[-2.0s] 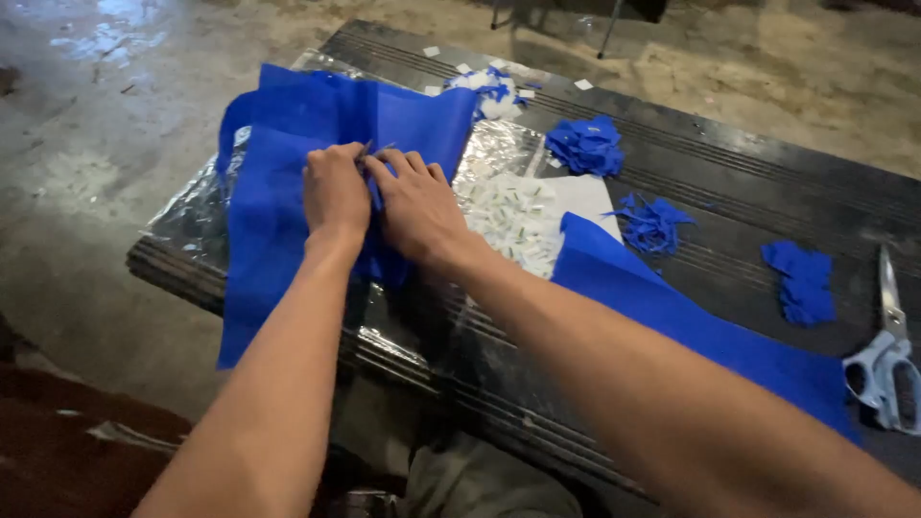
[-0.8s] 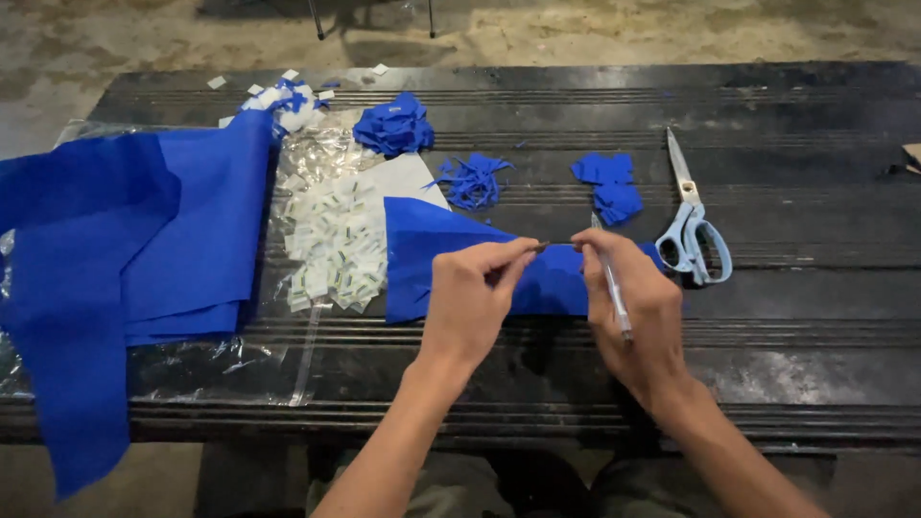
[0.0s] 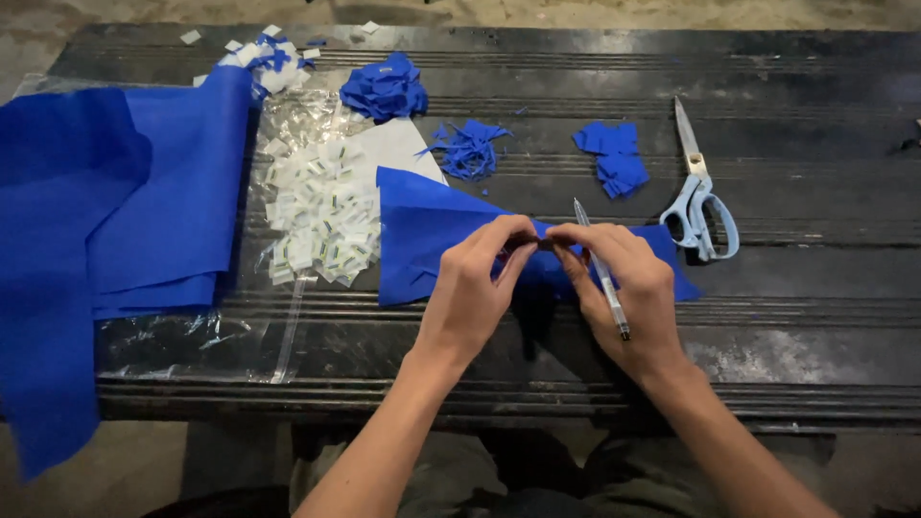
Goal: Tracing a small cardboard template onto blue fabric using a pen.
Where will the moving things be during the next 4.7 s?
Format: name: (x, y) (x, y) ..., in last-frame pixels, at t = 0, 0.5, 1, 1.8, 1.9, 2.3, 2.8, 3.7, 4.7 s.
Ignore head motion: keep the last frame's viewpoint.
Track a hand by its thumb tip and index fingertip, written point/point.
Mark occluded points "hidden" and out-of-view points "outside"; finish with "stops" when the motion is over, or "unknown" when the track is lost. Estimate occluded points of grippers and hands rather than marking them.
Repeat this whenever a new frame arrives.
clear ballpoint pen: (602, 270) (603, 268) (631, 256) (651, 254) (633, 261) (621, 271) (613, 277) (645, 279) (633, 271)
small brown cardboard template: (543, 242) (544, 250) (575, 226) (590, 225) (564, 240) (549, 264) (541, 267) (548, 250) (558, 250)
tapered blue fabric strip: (482, 237) (482, 237) (500, 228) (502, 217) (499, 225) (492, 225) (491, 221) (491, 217) (485, 226)
left hand: (537, 245)/(539, 232) (532, 249)/(538, 234) (530, 255)/(526, 227) (516, 241)/(516, 212) (522, 249)/(523, 224) (515, 256)/(520, 242) (534, 277)/(533, 258) (538, 260)/(533, 254) (548, 261)/(543, 243)
right hand: (558, 251)/(548, 236) (555, 251)/(552, 231) (592, 226)/(582, 207) (610, 222)/(605, 206) (583, 234)/(576, 218) (563, 253)/(559, 238) (552, 263)/(555, 252) (597, 281)/(594, 260) (574, 291)/(602, 268)

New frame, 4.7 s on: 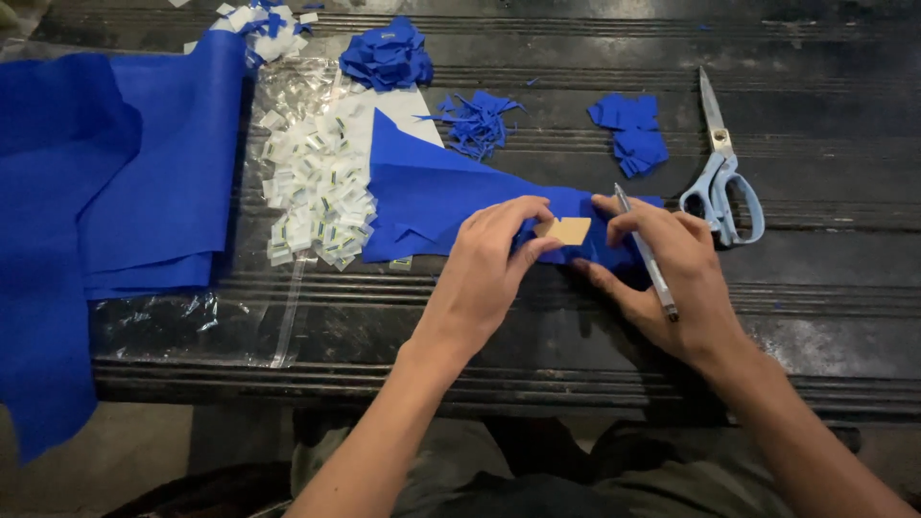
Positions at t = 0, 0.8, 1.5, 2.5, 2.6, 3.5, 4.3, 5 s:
clear ballpoint pen: (646, 253) (631, 246) (612, 239) (611, 235) (612, 236) (617, 236) (606, 246) (601, 249)
small blue fabric scrap: (410, 232) hidden hidden (338, 186) (336, 186) (317, 192) stops
left hand: (556, 242)/(551, 223) (442, 226)/(429, 207) (438, 233)/(449, 215) (351, 183)/(338, 146) (386, 181)/(369, 163) (492, 222)/(460, 198) (447, 214)/(453, 203) (429, 199)/(400, 169)
right hand: (582, 274)/(613, 250) (572, 246)/(573, 226) (554, 237)/(555, 218) (556, 238)/(556, 217) (556, 237)/(556, 217) (560, 239)/(558, 210) (553, 245)/(550, 225) (555, 249)/(548, 229)

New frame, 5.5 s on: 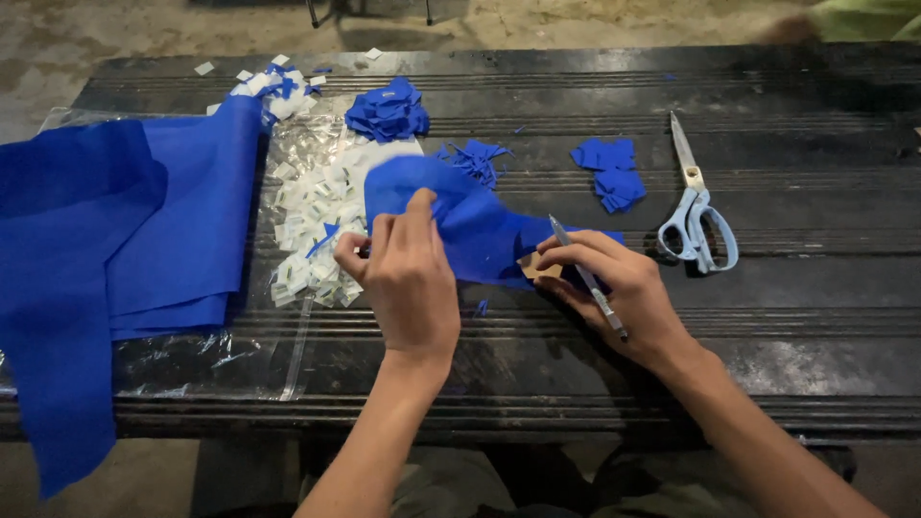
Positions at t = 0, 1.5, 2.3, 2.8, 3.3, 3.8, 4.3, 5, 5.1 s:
clear ballpoint pen: (590, 279) (641, 273) (630, 276) (644, 278) (636, 281) (640, 280) (648, 274) (636, 281) (636, 280)
small brown cardboard template: (540, 266) (573, 268) (557, 279) stops
tapered blue fabric strip: (472, 230) (407, 244) (412, 251) stops
left hand: (427, 219)/(433, 200) (529, 277)/(520, 246) (539, 293)/(538, 266) (542, 291)/(540, 269) (544, 288)/(544, 267) (551, 301)/(546, 269) (549, 297)/(545, 275) stops
right hand: (542, 279)/(537, 262) (577, 287)/(579, 256) (573, 294)/(567, 259) (587, 294)/(583, 268) (584, 302)/(576, 271) (582, 300)/(579, 268) (593, 292)/(587, 263) (579, 299)/(576, 267) (579, 299)/(576, 266)

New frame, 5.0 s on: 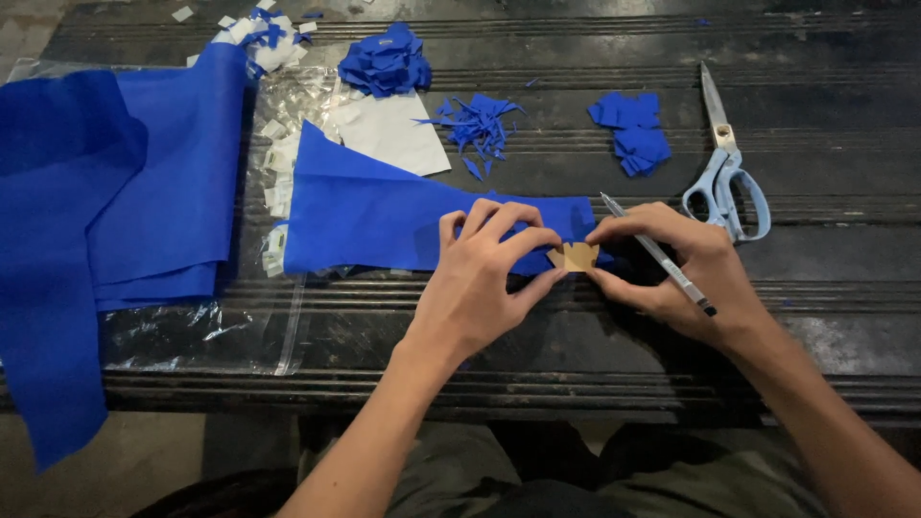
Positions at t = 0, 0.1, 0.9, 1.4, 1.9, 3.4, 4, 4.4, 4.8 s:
clear ballpoint pen: (658, 255) (658, 254) (661, 251) (661, 250) (699, 232) (683, 228) (687, 220) stops
left hand: (560, 273)/(556, 247) (561, 272)/(558, 250) (561, 254)/(564, 234) (573, 261)/(573, 244) (572, 259)/(572, 251) (579, 253)/(584, 255) stops
right hand: (593, 275)/(591, 239) (593, 274)/(591, 238) (594, 275)/(595, 234) (592, 271)/(593, 233) (664, 213)/(649, 186) (613, 259)/(610, 259) (617, 245)/(617, 253) (614, 243)/(613, 251) (618, 239)/(616, 245)

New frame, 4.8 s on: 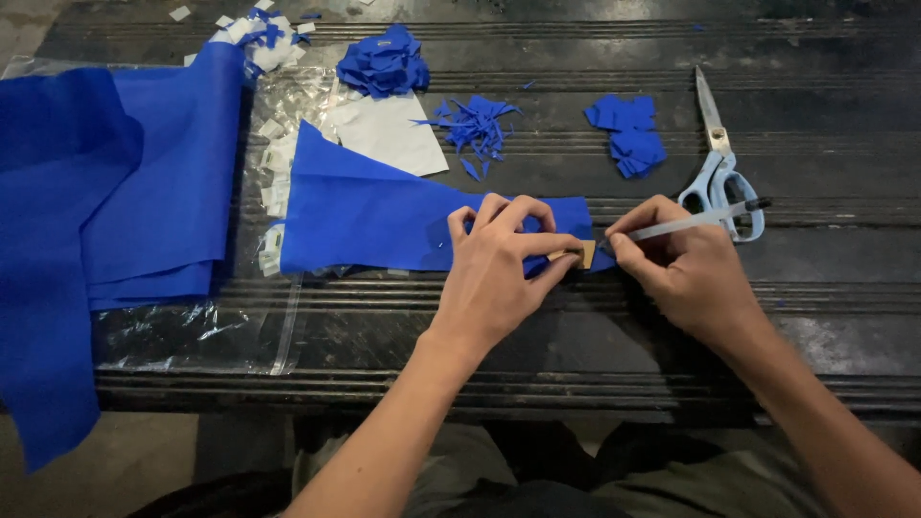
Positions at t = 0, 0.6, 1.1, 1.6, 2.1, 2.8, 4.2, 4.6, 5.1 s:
clear ballpoint pen: (684, 223) (678, 225) (679, 226) (678, 227) (683, 219) (674, 218) (654, 265) stops
left hand: (575, 256)/(580, 255) (575, 256)/(580, 255) (573, 257)/(576, 258) (572, 257)/(577, 257) (574, 256)/(576, 259) (570, 260)/(574, 248) (569, 246)/(577, 236) (570, 250)/(575, 243) (567, 250)/(577, 246)
right hand: (614, 240)/(612, 245) (609, 252)/(607, 259) (608, 254)/(609, 260) (611, 257)/(606, 259) (613, 243)/(613, 253) (607, 248)/(605, 244) (576, 279)/(580, 262) stops

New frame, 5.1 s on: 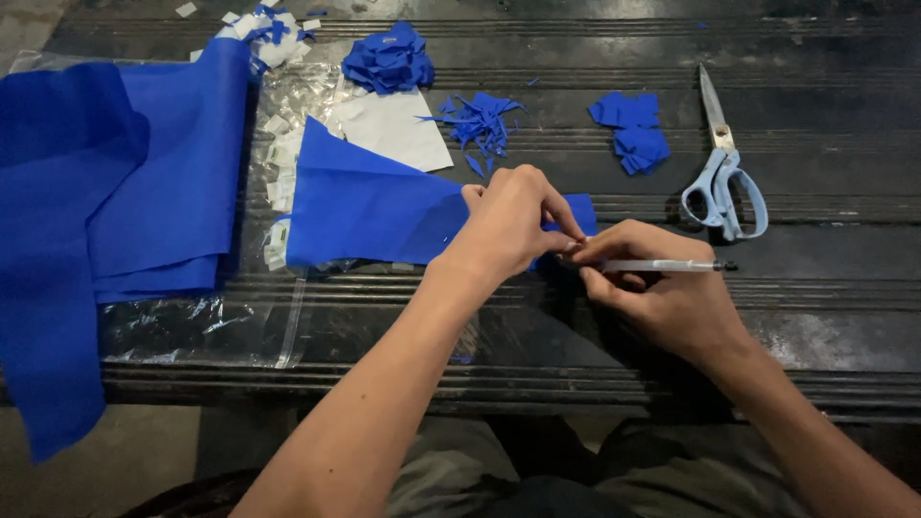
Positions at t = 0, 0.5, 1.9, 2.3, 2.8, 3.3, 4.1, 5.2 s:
clear ballpoint pen: (651, 265) (653, 266) (647, 267) (695, 253) (710, 224) (661, 195) (670, 193) (657, 194)
left hand: (568, 246)/(578, 242) (568, 245)/(578, 242) (567, 243)/(577, 241) (568, 242)/(578, 240) (550, 255)/(561, 275) (585, 253)/(575, 260) stops
right hand: (575, 275)/(580, 261) (578, 277)/(581, 262) (577, 272)/(578, 262) (607, 259)/(613, 254) (636, 227)/(628, 229) (598, 213)/(596, 219) (602, 206)/(608, 214) (589, 214)/(593, 219)

